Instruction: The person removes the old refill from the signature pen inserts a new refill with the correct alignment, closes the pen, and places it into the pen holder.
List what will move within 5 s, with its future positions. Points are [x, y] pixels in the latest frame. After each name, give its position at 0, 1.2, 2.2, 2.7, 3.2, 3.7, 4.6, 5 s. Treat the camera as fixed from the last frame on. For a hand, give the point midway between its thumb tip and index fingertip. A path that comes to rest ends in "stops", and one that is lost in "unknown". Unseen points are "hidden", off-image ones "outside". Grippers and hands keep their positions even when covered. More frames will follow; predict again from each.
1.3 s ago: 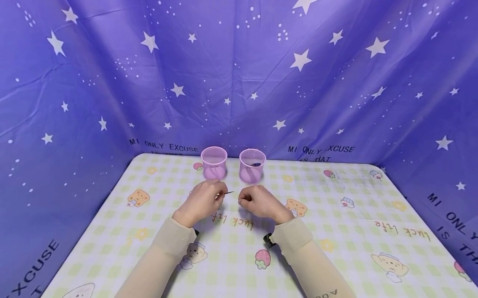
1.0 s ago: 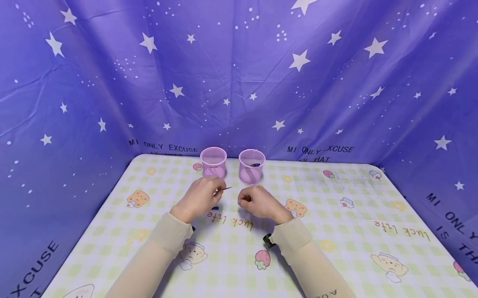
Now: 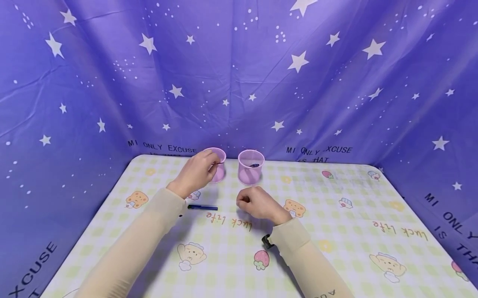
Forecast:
left hand: [223, 165] [225, 158] [222, 163] [222, 164] [229, 158] [233, 154] stops

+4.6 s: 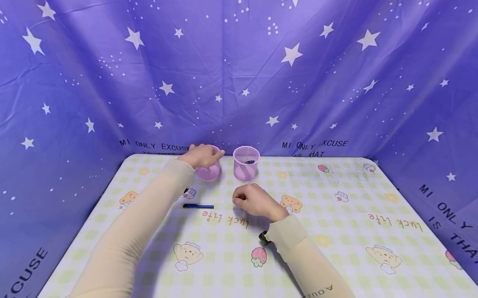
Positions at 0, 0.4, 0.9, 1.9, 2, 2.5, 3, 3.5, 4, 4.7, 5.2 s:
thin dark pen refill: hidden hidden hidden [221, 143] [221, 145] [225, 162] [226, 180] [227, 192] hidden hidden hidden
left hand: [228, 152] [228, 151] [229, 154] [228, 144] [229, 146] [234, 163] [234, 181] [234, 192] [230, 195] stops

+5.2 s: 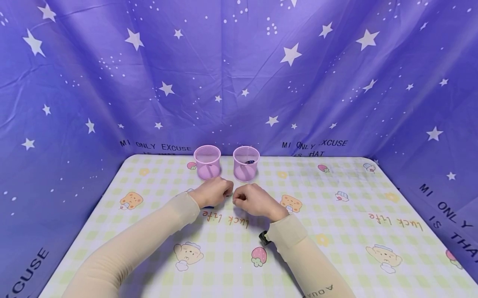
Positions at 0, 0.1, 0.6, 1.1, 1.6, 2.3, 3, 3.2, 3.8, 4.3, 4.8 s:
left hand: [230, 195] [230, 195] [230, 193] [228, 169] [224, 162] [224, 168] [224, 169] [224, 168] [219, 165] [220, 153] [227, 151]

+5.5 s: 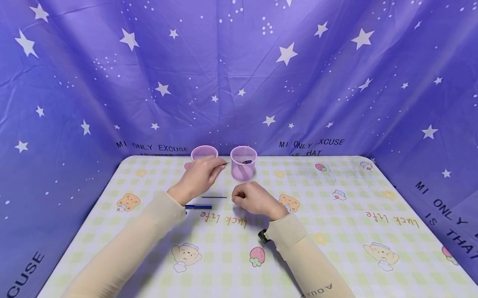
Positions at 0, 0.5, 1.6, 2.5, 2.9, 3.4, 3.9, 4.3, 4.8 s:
thin dark pen refill: [223, 164] [225, 178] [230, 194] stops
left hand: [231, 166] [230, 180] [235, 195] [237, 198] [228, 193] [231, 195] [236, 196] [224, 198] [209, 211]

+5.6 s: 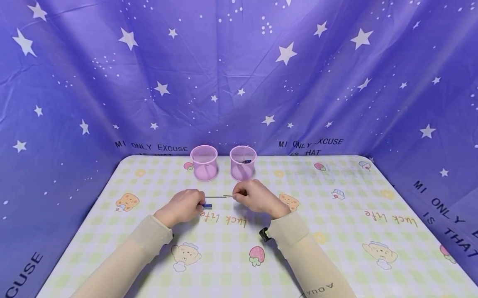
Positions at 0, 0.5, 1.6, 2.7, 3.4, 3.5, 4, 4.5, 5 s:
blue pen barrel: [206, 205] [213, 198] [214, 194] [223, 192] stops
left hand: [207, 208] [215, 200] [216, 195] [226, 194] stops

